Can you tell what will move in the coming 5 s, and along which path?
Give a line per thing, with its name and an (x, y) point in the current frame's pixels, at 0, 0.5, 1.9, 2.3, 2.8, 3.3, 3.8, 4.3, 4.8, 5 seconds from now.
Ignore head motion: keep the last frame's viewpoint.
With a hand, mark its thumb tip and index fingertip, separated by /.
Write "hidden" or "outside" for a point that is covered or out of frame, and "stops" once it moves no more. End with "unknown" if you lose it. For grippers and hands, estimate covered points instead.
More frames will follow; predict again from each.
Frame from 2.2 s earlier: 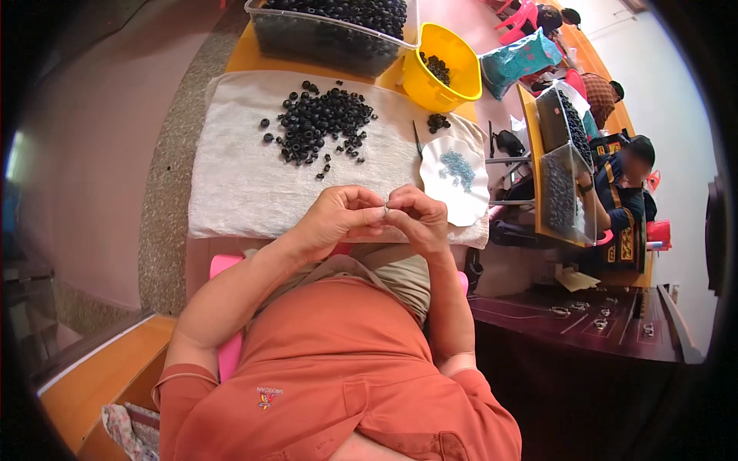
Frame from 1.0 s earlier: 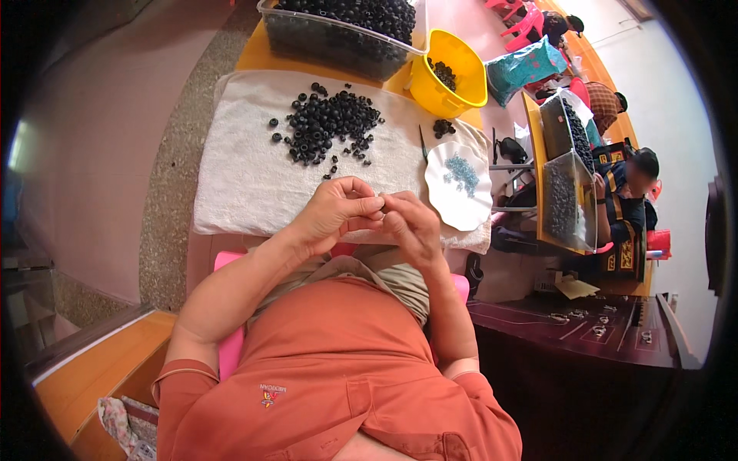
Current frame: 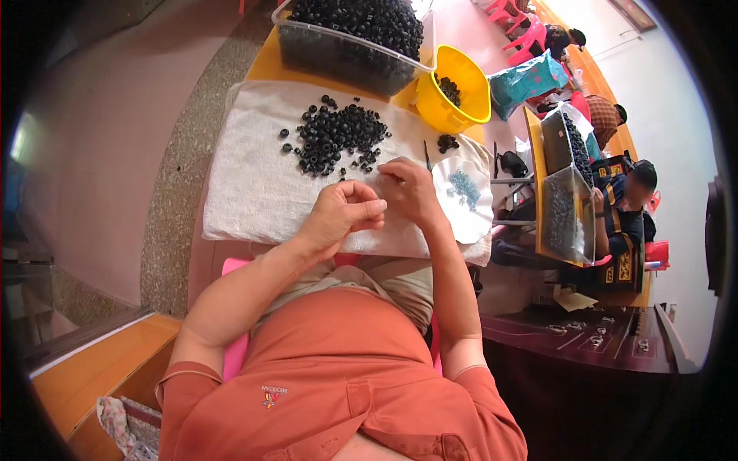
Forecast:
small black plastic insert: hidden hidden hidden (382, 204) (379, 205) (380, 202) (383, 205) (385, 208) (410, 178) (467, 115)
round black plastic cap: hidden (386, 193) (386, 201) (386, 202) (380, 202) (382, 198) (385, 202) (387, 208) (410, 177) (467, 114)
right hand: (386, 178)/(383, 170) (390, 195)/(388, 189) (388, 207)/(388, 201) (383, 217)/(386, 199) (371, 219)/(379, 198) (373, 215)/(383, 195) (376, 213)/(389, 195) (379, 214)/(387, 199) (405, 184)/(414, 169) (458, 119)/(466, 108)

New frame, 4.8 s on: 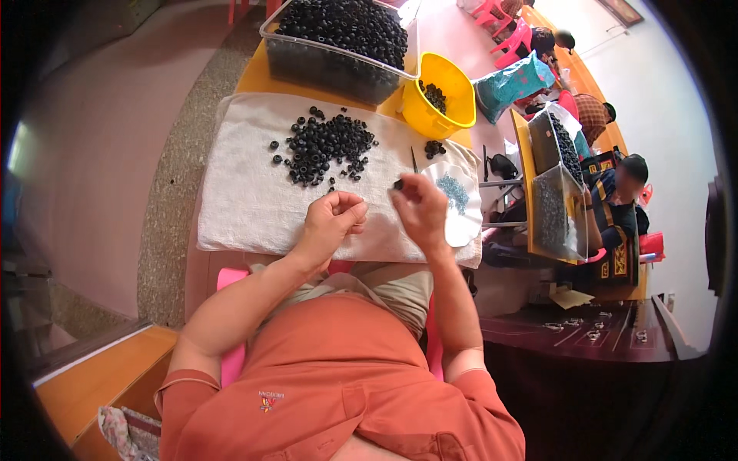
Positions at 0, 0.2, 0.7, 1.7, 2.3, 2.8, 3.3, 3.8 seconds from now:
small black plastic insert: (398, 186) (452, 121) hidden hidden hidden hidden hidden hidden
round black plastic cap: (398, 184) (452, 120) hidden hidden hidden hidden hidden hidden
right hand: (393, 191)/(402, 176) (443, 126)/(451, 114) (418, 134)/(421, 128) (348, 160)/(352, 151) (329, 173)/(327, 156) (334, 175)/(337, 164) (329, 175)/(329, 159) (345, 171)/(347, 160)

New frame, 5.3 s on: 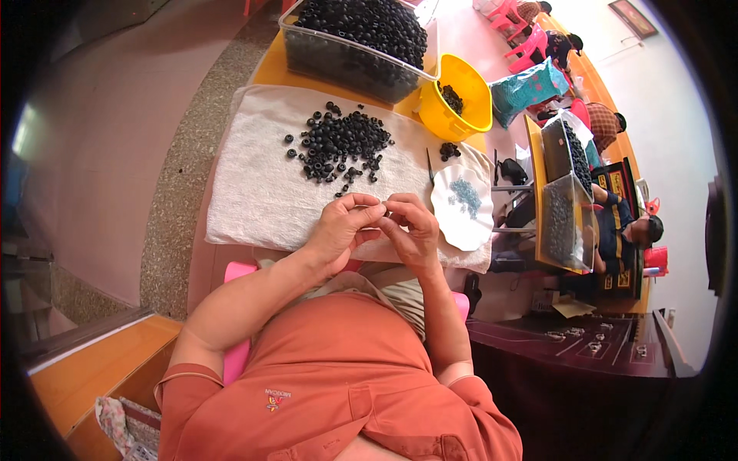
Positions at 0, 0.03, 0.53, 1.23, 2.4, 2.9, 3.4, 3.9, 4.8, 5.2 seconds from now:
small black plastic insert: (386, 213) (387, 214) (386, 218) (386, 221) (386, 223) (387, 223) (387, 223) (389, 223) (394, 228) (396, 230)
left hand: (379, 206)/(378, 203) (380, 206)/(378, 204) (379, 215)/(379, 209) (379, 216)/(380, 213) (381, 217)/(381, 215) (381, 217)/(382, 215) (381, 219)/(382, 215) (384, 219)/(383, 217) (388, 224)/(389, 220) (390, 227)/(392, 224)
right hand: (380, 221)/(387, 206) (380, 221)/(387, 205) (387, 227)/(385, 212) (463, 214)/(468, 208) (456, 209)/(457, 203) (454, 210)/(455, 205) (447, 208)/(448, 202) (447, 210)/(445, 205) (406, 228)/(409, 226) (402, 229)/(402, 229)

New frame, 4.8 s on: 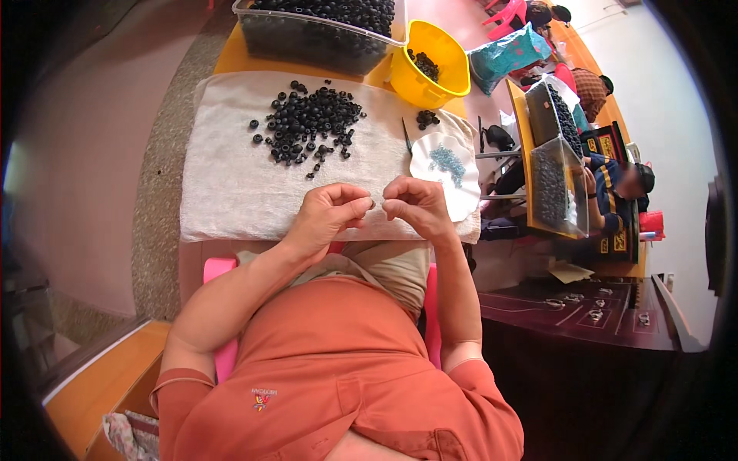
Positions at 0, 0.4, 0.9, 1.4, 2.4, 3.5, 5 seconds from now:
left hand: (365, 201)/(366, 197) (367, 204)/(370, 201) (367, 205)/(371, 202) (365, 200)/(366, 199) (373, 213)/(372, 208) (362, 193)/(363, 183) (357, 186)/(357, 183)
right hand: (386, 203)/(389, 201) (380, 205)/(381, 205) (377, 207)/(376, 205) (377, 204)/(374, 198) (384, 212)/(377, 216) (349, 158)/(353, 148) (370, 165)/(369, 160)

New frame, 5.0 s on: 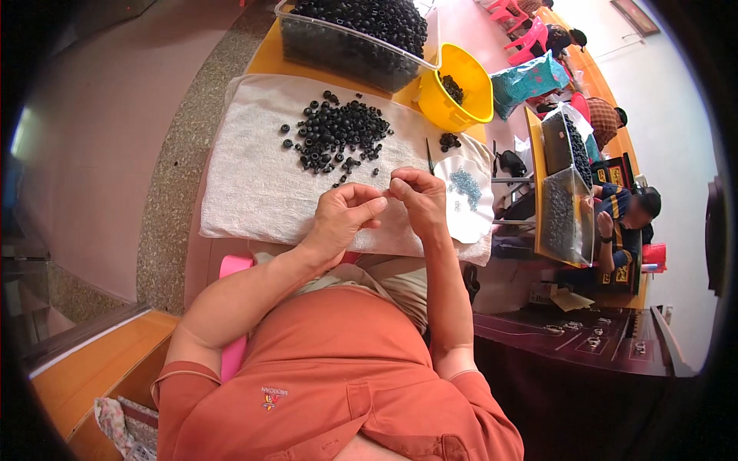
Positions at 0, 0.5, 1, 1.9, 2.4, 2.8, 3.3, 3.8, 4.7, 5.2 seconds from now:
round black plastic cap: (389, 191) (388, 196) (386, 198) (384, 203) (386, 199) (389, 203) (388, 208) (391, 200) hidden hidden
right hand: (394, 181)/(393, 176) (393, 197)/(391, 191) (393, 203)/(390, 198) (377, 221)/(384, 200) (376, 219)/(384, 196) (380, 217)/(391, 195) (381, 217)/(388, 198) (388, 209)/(396, 190) (388, 154)/(383, 145) (355, 169)/(353, 155)

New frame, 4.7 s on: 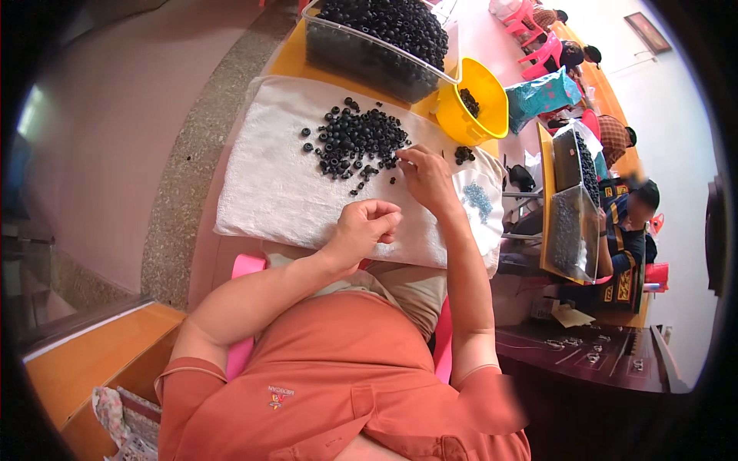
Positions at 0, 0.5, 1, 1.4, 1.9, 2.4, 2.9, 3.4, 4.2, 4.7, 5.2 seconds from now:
small black plastic insert: hidden hidden hidden hidden (391, 192) (393, 199) stops
left hand: (398, 216)/(400, 213) (394, 213)/(394, 210) (388, 211)/(388, 207) (388, 211)/(387, 208) (383, 198)/(386, 194) (389, 201)/(392, 198) (391, 201)/(393, 200) (392, 202)/(394, 202) (386, 198)/(388, 197) (387, 201)/(389, 200) (380, 189)/(381, 189)
right hand: (405, 163)/(399, 154) (372, 177)/(370, 162) (361, 173)/(361, 163) (372, 173)/(371, 160) (397, 194)/(392, 185) (398, 203)/(398, 200) (395, 213)/(398, 206) (397, 214)/(398, 205) (397, 208)/(397, 200) (394, 211)/(395, 203) (398, 206)/(398, 204)

